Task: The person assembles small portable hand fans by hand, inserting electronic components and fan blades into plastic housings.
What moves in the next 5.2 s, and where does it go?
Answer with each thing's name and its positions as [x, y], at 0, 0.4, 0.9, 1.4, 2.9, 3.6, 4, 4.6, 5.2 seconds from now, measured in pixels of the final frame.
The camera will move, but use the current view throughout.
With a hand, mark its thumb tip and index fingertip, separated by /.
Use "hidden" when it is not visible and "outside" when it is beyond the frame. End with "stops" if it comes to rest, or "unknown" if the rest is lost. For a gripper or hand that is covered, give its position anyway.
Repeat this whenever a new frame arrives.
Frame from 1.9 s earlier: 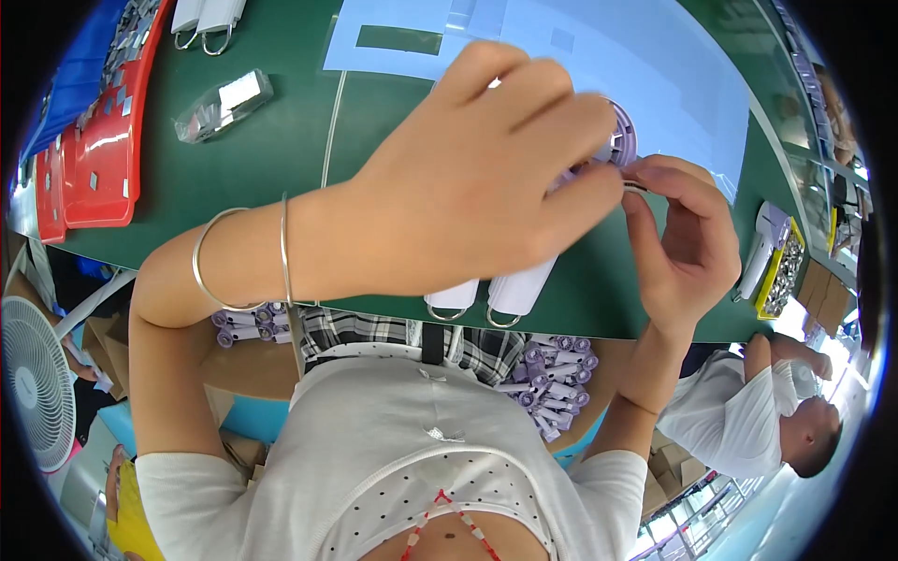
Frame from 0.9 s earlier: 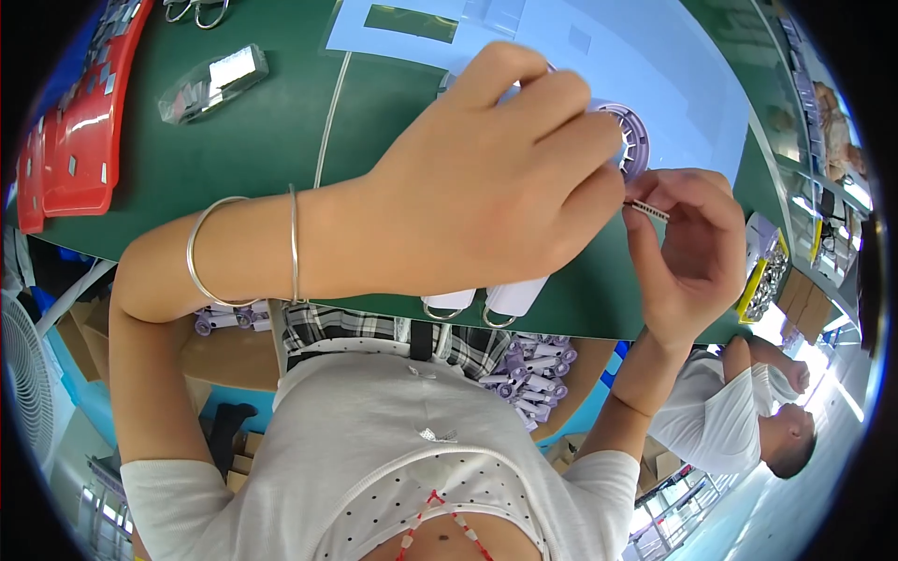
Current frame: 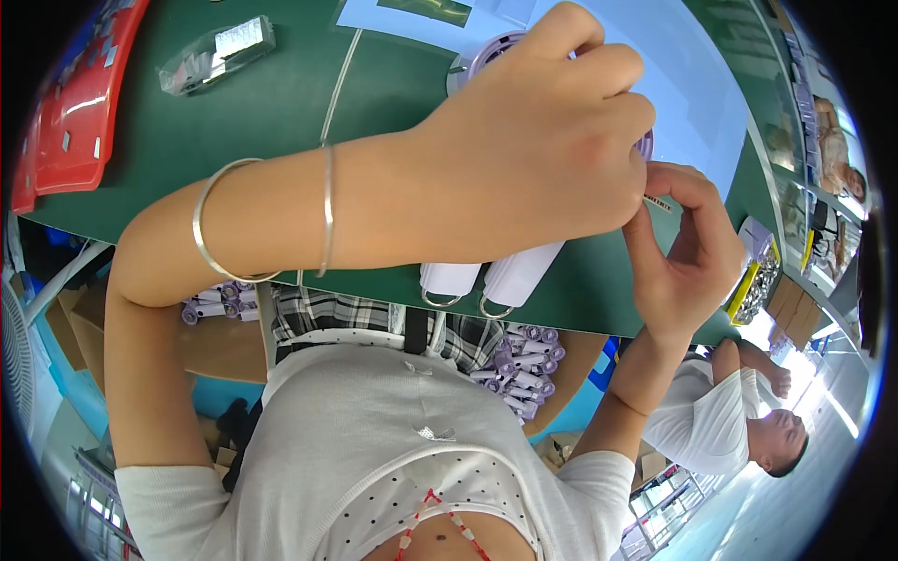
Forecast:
white square cooling chip with wires: [658, 203] [635, 189] [639, 162] [635, 152] hidden [596, 141] [602, 142] [615, 144] [624, 153]
left hand: [566, 178]/[574, 159] [506, 275]/[538, 251] [508, 292]/[533, 260] [512, 288]/[531, 260] [481, 290]/[513, 265] [490, 285]/[507, 262] [501, 282]/[525, 261] [510, 290]/[524, 268] [515, 291]/[526, 268]
right hand: [628, 192]/[638, 180] [611, 189]/[629, 175] [617, 175]/[644, 146] [617, 173]/[642, 133] [575, 132]/[602, 156] [591, 187]/[604, 182] [603, 182]/[646, 168] [615, 167]/[633, 132] [614, 175]/[638, 147]

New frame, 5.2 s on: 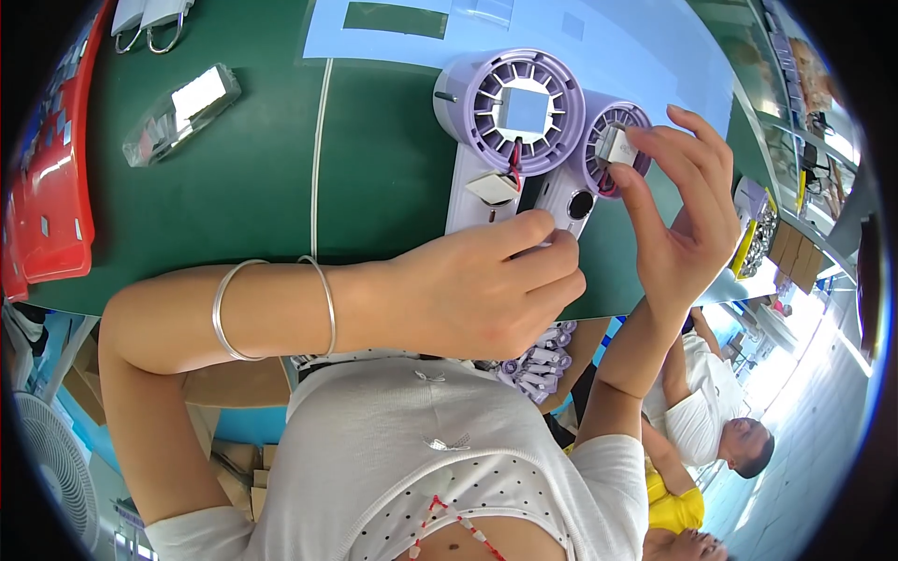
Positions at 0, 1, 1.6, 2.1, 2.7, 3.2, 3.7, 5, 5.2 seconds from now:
left hand: [525, 295]/[533, 271] [527, 293]/[529, 274] [526, 296]/[531, 275] [525, 298]/[532, 276] [522, 294]/[525, 275] [525, 293]/[525, 276] [525, 293]/[526, 274] [535, 355]/[571, 367] [514, 239]/[565, 261]
right hand: [610, 168]/[634, 140] [605, 164]/[635, 138] [620, 153]/[649, 174] [609, 139]/[640, 171] [625, 192]/[640, 176] [616, 185]/[636, 167] [608, 176]/[626, 129] [556, 200]/[546, 163] [523, 219]/[507, 187]

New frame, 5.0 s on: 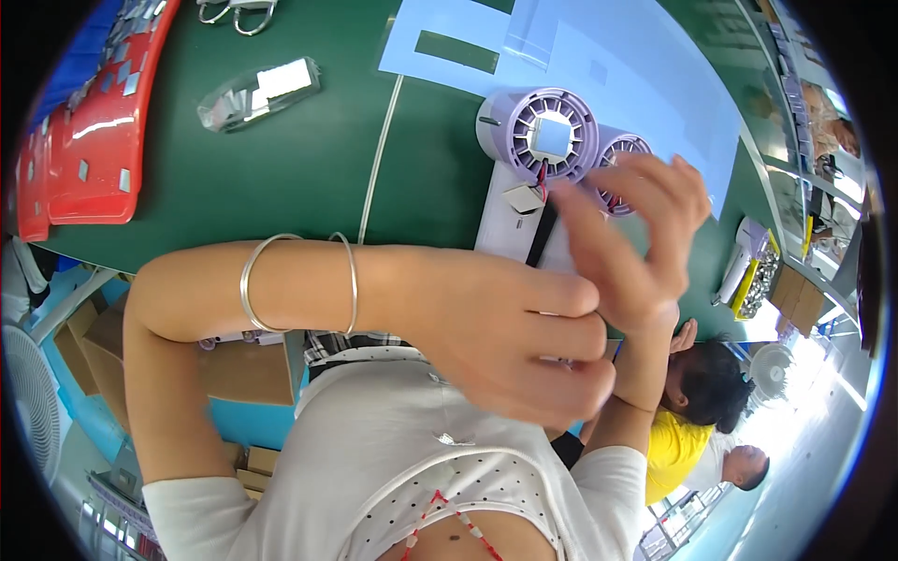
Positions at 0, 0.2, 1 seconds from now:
white square cooling chip with wires: [523, 198] [531, 189] [563, 153]
left hand: [544, 351]/[576, 359] [538, 234]/[577, 250] [542, 181]/[537, 147]
right hand: [571, 218]/[565, 183] [542, 230]/[533, 201] [552, 175]/[567, 148]

